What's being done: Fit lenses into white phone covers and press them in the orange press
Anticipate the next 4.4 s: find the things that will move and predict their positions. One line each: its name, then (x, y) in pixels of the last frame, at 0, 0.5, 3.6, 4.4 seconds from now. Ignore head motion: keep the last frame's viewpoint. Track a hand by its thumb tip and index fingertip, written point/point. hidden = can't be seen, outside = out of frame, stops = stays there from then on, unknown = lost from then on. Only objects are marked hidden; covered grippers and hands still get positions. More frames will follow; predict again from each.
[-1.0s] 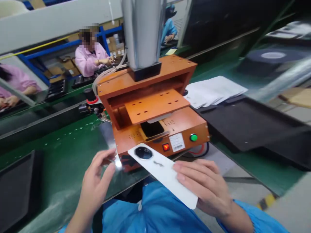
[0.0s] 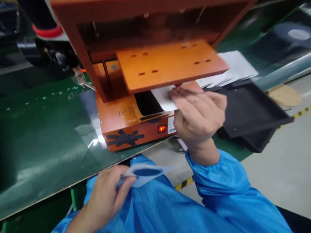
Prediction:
white phone cover with black camera lens: (165, 97) (142, 98) stops
clear plastic film sheet: (145, 173) (145, 179) (145, 103) (145, 103)
left hand: (133, 177)/(131, 178) (134, 183)/(136, 182) (127, 167)/(130, 167) (132, 169)/(133, 172)
right hand: (177, 106)/(164, 98) (157, 112)/(147, 105) unknown

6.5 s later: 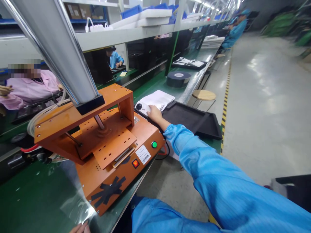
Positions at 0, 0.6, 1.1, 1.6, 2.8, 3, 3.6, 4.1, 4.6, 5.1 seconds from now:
right hand: (148, 111)/(148, 106) (149, 111)/(151, 107) (153, 172)/(151, 175) outside outside outside outside outside outside outside

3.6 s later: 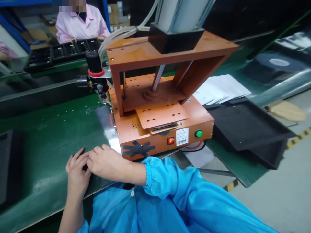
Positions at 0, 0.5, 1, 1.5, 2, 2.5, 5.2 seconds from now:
left hand: (91, 162)/(94, 158) (91, 162)/(95, 160) (107, 165)/(98, 148) (94, 156)/(82, 139) (69, 174)/(78, 175) (78, 178)/(80, 180) unknown
right hand: (90, 162)/(90, 161) (91, 164)/(91, 162) (110, 182)/(106, 182) (110, 191)/(111, 196) (93, 170)/(99, 174) (91, 172)/(96, 177) (214, 87)/(213, 84)

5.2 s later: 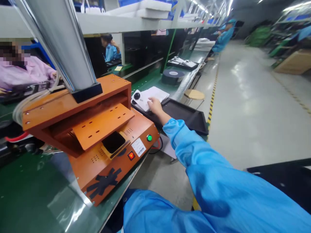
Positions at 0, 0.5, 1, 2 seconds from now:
white phone cover with black camera lens: (142, 101) (143, 105) (139, 107) hidden
right hand: (150, 102)/(149, 100) (149, 105)/(148, 103) (148, 125)/(153, 119) outside

